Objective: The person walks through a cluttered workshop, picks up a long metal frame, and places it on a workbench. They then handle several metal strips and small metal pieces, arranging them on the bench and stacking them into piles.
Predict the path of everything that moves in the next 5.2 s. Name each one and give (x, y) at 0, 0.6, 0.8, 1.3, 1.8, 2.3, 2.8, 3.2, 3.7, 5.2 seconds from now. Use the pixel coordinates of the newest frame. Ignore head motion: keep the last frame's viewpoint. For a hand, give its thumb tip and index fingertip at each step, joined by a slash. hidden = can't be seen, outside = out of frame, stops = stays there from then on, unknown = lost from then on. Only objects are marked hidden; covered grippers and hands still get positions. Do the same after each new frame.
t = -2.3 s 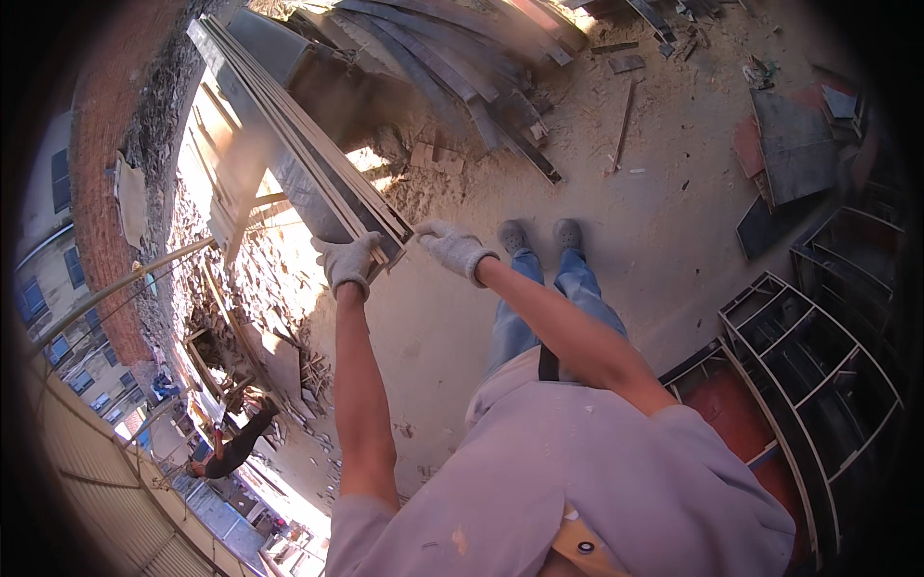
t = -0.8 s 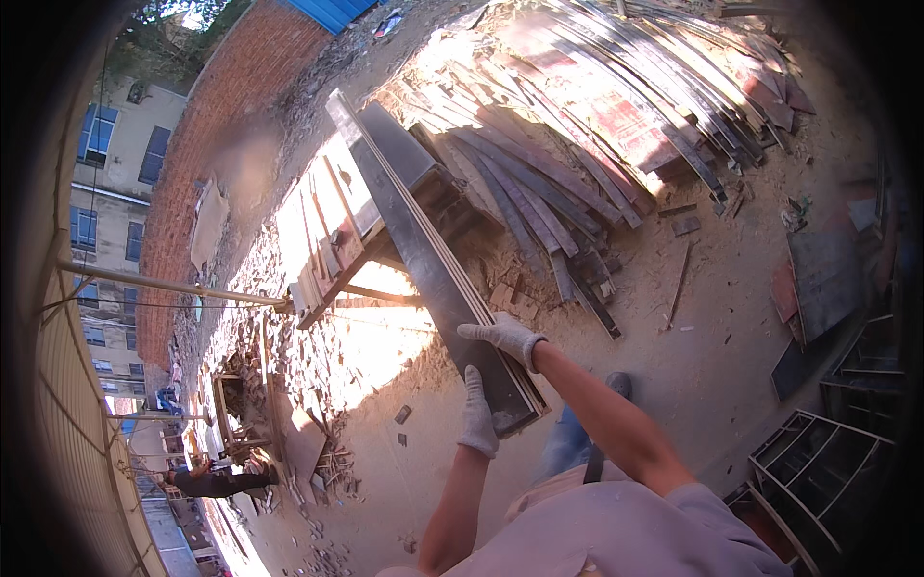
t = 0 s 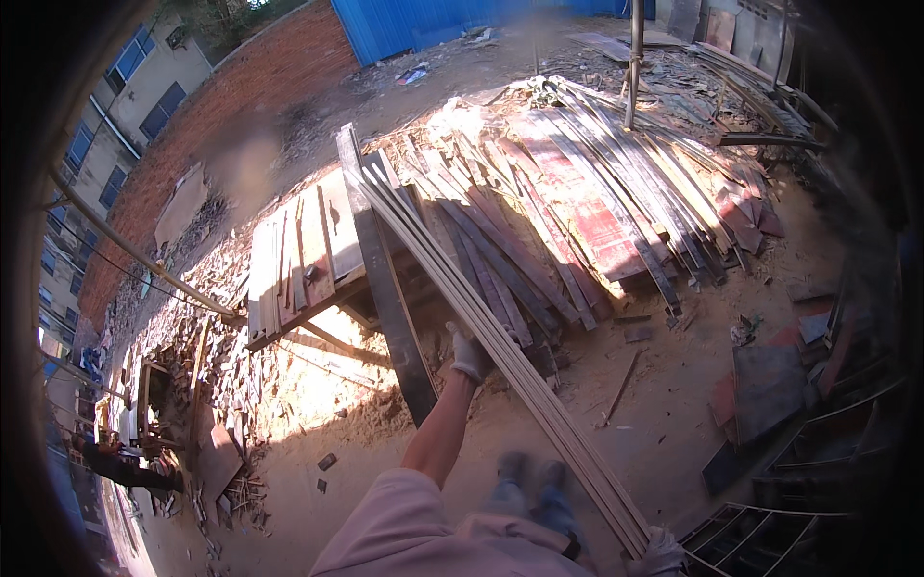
bundle of long black plywood strips: (498, 346) (579, 330) (632, 289) (744, 177) (795, 165) (831, 147) (823, 115) (814, 102) (837, 137) (789, 138)
left hand: (446, 320)/(497, 318) (625, 362)/(644, 359) (669, 329)/(689, 328) (750, 217)/(770, 231) (807, 171)/(811, 185) (836, 163)/(839, 172) (834, 141)/(831, 145) (829, 133)/(821, 129) (834, 142)/(826, 138) (790, 138)/(781, 127)
right hand: (613, 559)/(649, 530) (665, 569)/(702, 546) (710, 483)/(724, 456) (776, 326)/(776, 312) (825, 251)/(814, 258) (843, 210)/(845, 218) (847, 184)/(850, 185) (835, 152)/(833, 148) (845, 146)/(838, 138) (805, 139)/(803, 144)

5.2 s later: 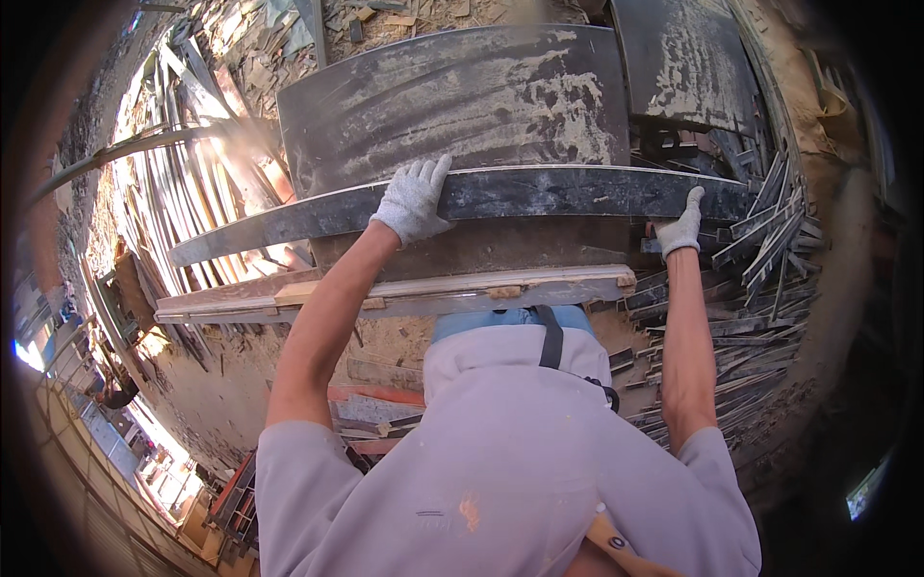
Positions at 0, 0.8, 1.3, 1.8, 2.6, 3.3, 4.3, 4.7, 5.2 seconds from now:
bundle of long black plywood strips: (484, 193) (506, 192) (547, 186) (494, 202) (518, 203) (507, 203) (404, 217) (377, 227) (378, 242)
left hand: (450, 221)/(447, 153) (447, 220)/(445, 155) (444, 220)/(447, 154) (440, 222)/(444, 177) (481, 228)/(492, 180) (490, 238)/(498, 186) (502, 224)/(516, 173) (484, 227)/(494, 183) (463, 242)/(471, 199)
right hand: (689, 186)/(667, 186) (469, 240)/(459, 261) (741, 197)/(734, 202) (658, 201)/(675, 196) (619, 213)/(634, 204) (626, 218)/(638, 208) (621, 226)/(610, 177) (615, 230)/(604, 182) (596, 240)/(582, 192)

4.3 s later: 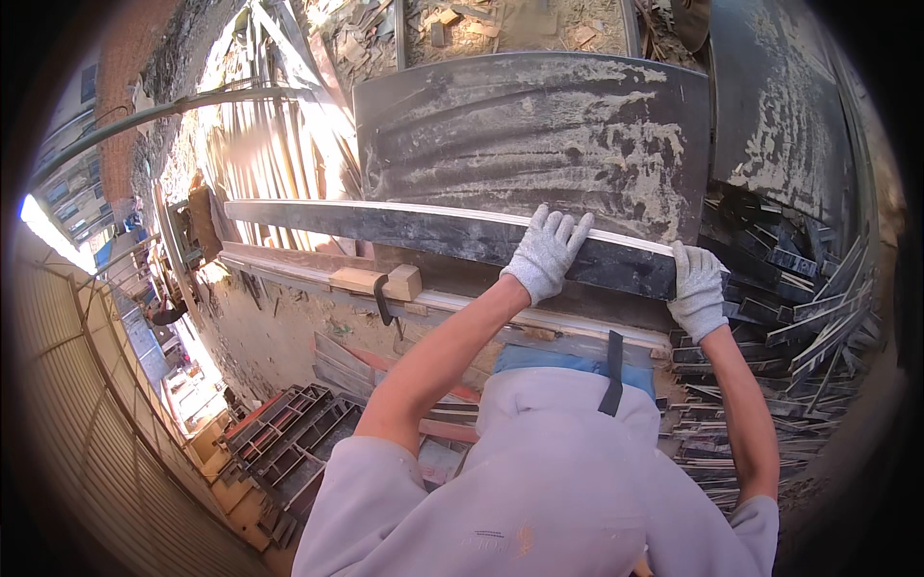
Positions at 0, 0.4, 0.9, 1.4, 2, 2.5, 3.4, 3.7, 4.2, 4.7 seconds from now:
bundle of long black plywood strips: (462, 235) (437, 235) (436, 250) (449, 256) (486, 250) (515, 262) (482, 258) (478, 261) stops
sliding saw table with wooden fence: (534, 166) (534, 166) (534, 166) (534, 166) (534, 166) (548, 149) (550, 128) (551, 118) (550, 115) (543, 105)
left hand: (556, 263)/(580, 216) (539, 260)/(557, 220) (515, 270)/(532, 230) (507, 276)/(527, 234) (523, 263)/(535, 214) (534, 268)/(550, 227) (543, 253)/(557, 218) stops
right hand: (676, 291)/(676, 240) (669, 294)/(669, 244) (647, 299)/(643, 249) (640, 296)/(637, 254) (625, 270)/(621, 233) (628, 267)/(629, 244) (615, 269)/(626, 229) (619, 269)/(627, 230) stops

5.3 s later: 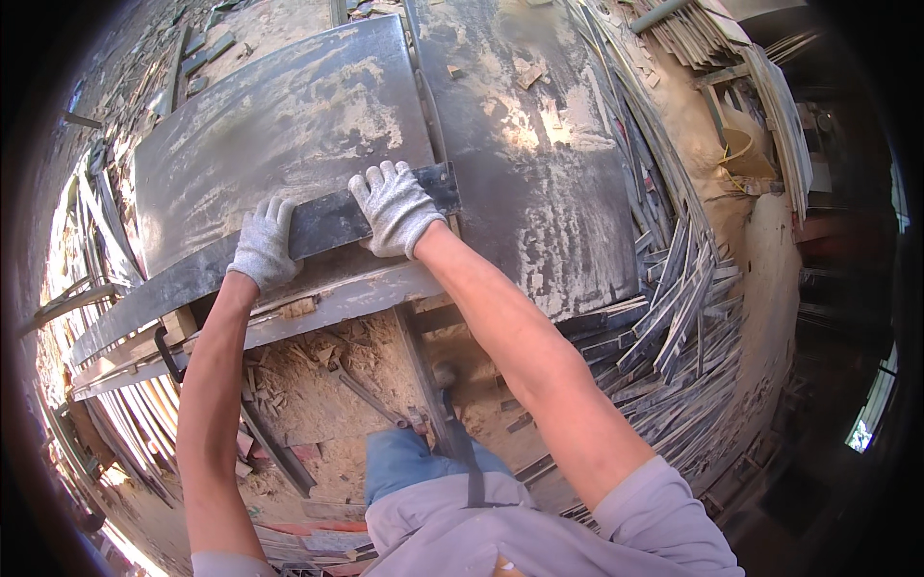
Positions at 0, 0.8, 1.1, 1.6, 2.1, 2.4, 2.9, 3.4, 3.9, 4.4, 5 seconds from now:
bundle of long black plywood strips: (224, 260) (219, 259) (221, 255) (229, 262) (233, 261) (217, 269) (220, 272) (219, 261) (188, 268) (79, 289) (436, 132)
sliding saw table with wooden fence: (282, 151) (275, 141) (281, 146) (299, 167) (299, 176) (276, 198) stops
left hand: (291, 257)/(290, 203) (289, 246)/(286, 194) (292, 256)/(289, 199) (297, 271)/(297, 213) (295, 276)/(295, 218) (291, 282)/(288, 228) (292, 261)/(299, 204) (157, 310)/(203, 296) (138, 311)/(172, 262) (71, 346)/(113, 287) (341, 337)/(281, 329)
right hand: (365, 236)/(361, 179) (363, 227)/(358, 170) (367, 233)/(358, 175) (422, 237)/(467, 234) (430, 244)/(451, 243) (484, 235)/(529, 231) (424, 161)/(439, 191) (549, 65)/(555, 93) (736, 143)/(708, 162) (485, 311)/(502, 279) outside

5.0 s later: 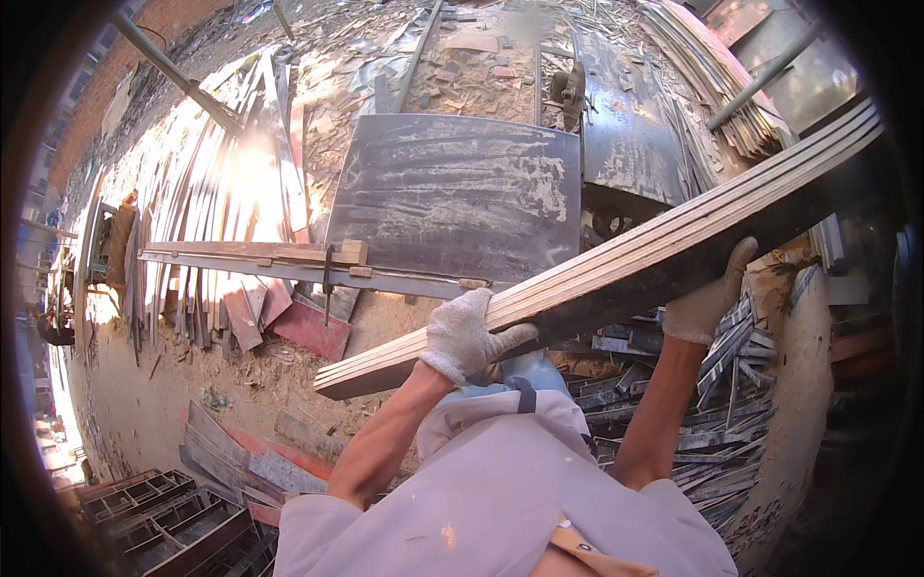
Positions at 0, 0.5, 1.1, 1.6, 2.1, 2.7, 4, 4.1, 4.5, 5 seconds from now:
bundle of long black plywood strips: (606, 281) (583, 304) (581, 287) (575, 292) (552, 297) (541, 314) (526, 326) (530, 322) (555, 307) (567, 299)
sliding saw table with wooden fence: (455, 199) (455, 199) (455, 199) (455, 199) (455, 199) (455, 199) (455, 199) (455, 199) (455, 199) (479, 197)
left hand: (533, 334)/(490, 314) (602, 308)/(560, 282) (537, 279)/(529, 243) (529, 283)/(519, 248) (465, 294)/(468, 246) (465, 294)/(463, 260) (470, 292)/(468, 261) (468, 294)/(467, 262) (462, 292)/(458, 260) (488, 277)/(483, 255)
right hand: (751, 249)/(719, 212) (718, 303)/(697, 293) (750, 310)/(728, 309) (744, 302)/(729, 304) (732, 309)/(717, 307) (714, 330)/(698, 327) (668, 318)/(669, 339) (672, 315)/(676, 339) (695, 319)/(673, 326) (697, 317)/(677, 324)

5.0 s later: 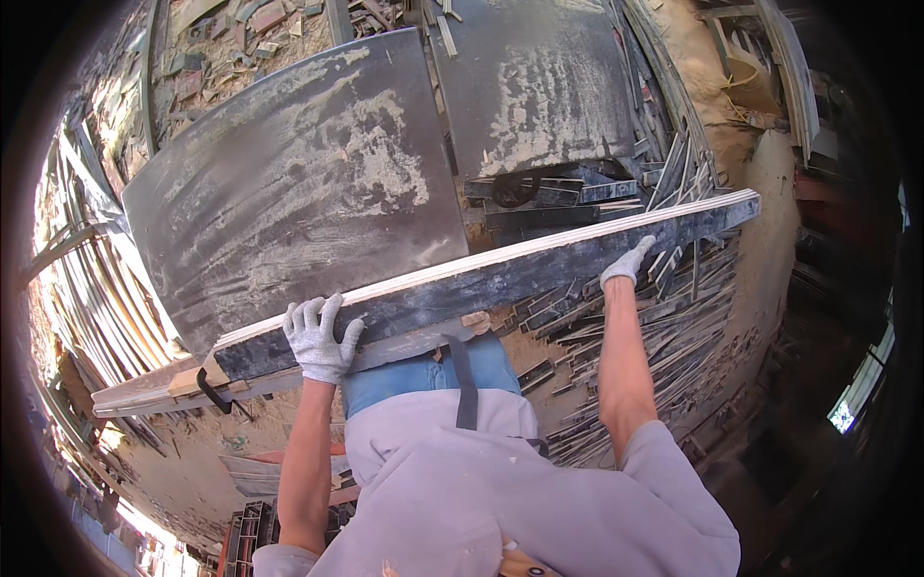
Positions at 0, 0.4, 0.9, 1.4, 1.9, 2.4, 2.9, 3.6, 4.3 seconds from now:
bundle of long black plywood strips: (469, 281) (472, 266) (469, 274) (459, 271) (459, 269) (460, 264) (466, 265) (466, 261) (459, 246)
sliding saw table with wooden fence: (303, 195) (306, 192) (296, 187) (294, 184) (293, 183) (292, 189) (297, 178) (294, 177) (288, 164)
left hand: (358, 322)/(338, 297) (351, 310)/(332, 290) (349, 305)/(329, 288) (349, 304)/(327, 281) (348, 300)/(326, 287) (376, 348)/(361, 291) (361, 339)/(367, 299) (361, 335)/(366, 296) (362, 323)/(363, 284)
right hand: (652, 237)/(625, 231) (648, 223)/(621, 227) (572, 269)/(573, 210) (580, 251)/(568, 207) (579, 251)/(570, 208) (579, 248)/(569, 205) (580, 246)/(570, 209) (581, 243)/(570, 202) (576, 233)/(573, 189)

